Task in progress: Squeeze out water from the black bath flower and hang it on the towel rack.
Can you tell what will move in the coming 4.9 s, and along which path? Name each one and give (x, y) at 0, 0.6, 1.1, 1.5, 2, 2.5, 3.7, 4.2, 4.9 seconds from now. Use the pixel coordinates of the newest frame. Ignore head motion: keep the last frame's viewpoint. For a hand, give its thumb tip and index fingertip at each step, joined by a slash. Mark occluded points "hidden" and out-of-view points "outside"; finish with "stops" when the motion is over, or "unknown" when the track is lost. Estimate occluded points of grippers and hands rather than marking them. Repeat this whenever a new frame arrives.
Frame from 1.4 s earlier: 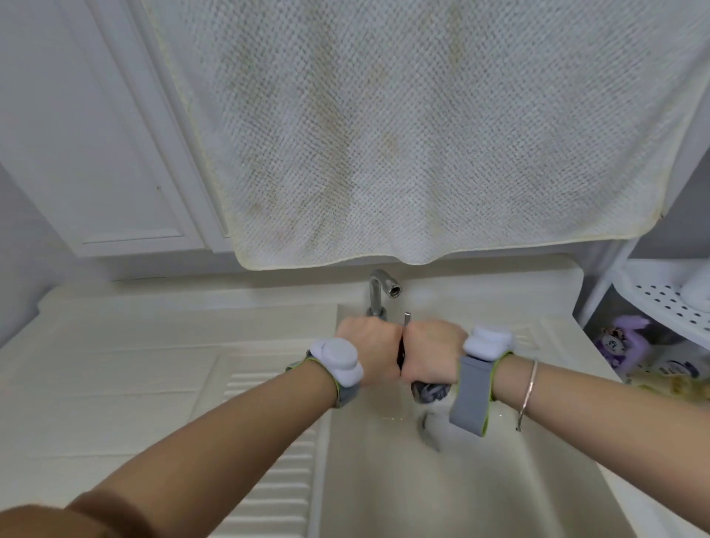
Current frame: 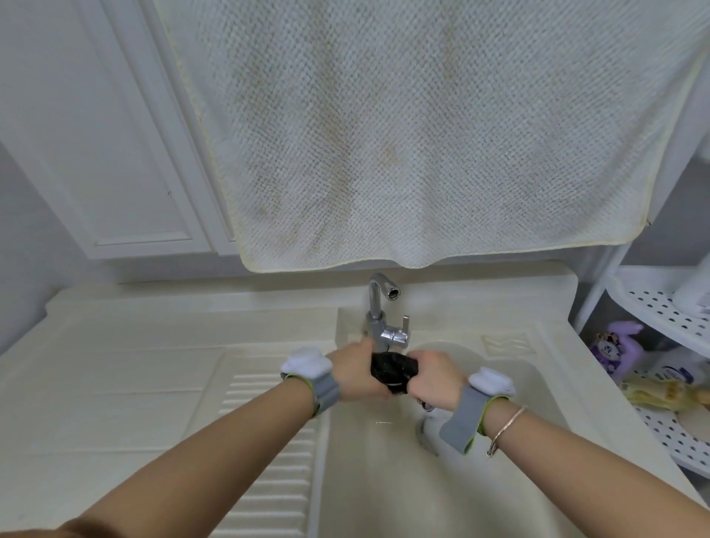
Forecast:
black mesh bath flower: (395, 372) (392, 365) (397, 331) (404, 344) (410, 364) (409, 382) (114, 359) outside outside
left hand: (387, 387)/(379, 365) (380, 357)/(392, 339) (397, 354)/(394, 356) (408, 375)/(403, 366) (424, 383)/(413, 363) (421, 404)/(408, 385) (75, 380)/(69, 353) outside outside
right hand: (414, 389)/(404, 386) (388, 398)/(400, 392) (400, 329)/(406, 333) (413, 342)/(420, 337) (430, 369)/(434, 346) (426, 387)/(432, 368) (190, 360)/(169, 354) outside outside

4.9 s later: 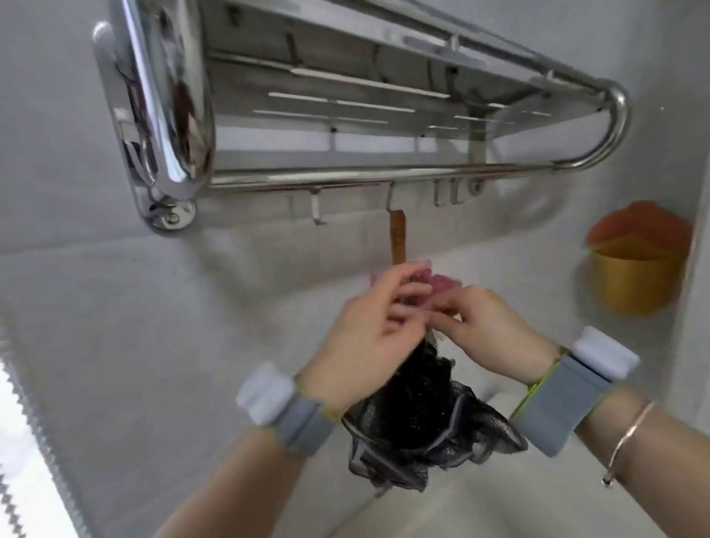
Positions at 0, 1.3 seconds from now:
black mesh bath flower: (424, 416) (333, 332)
left hand: (426, 317)/(430, 273) (299, 221)/(303, 235)
right hand: (420, 308)/(409, 315) (320, 213)/(317, 199)

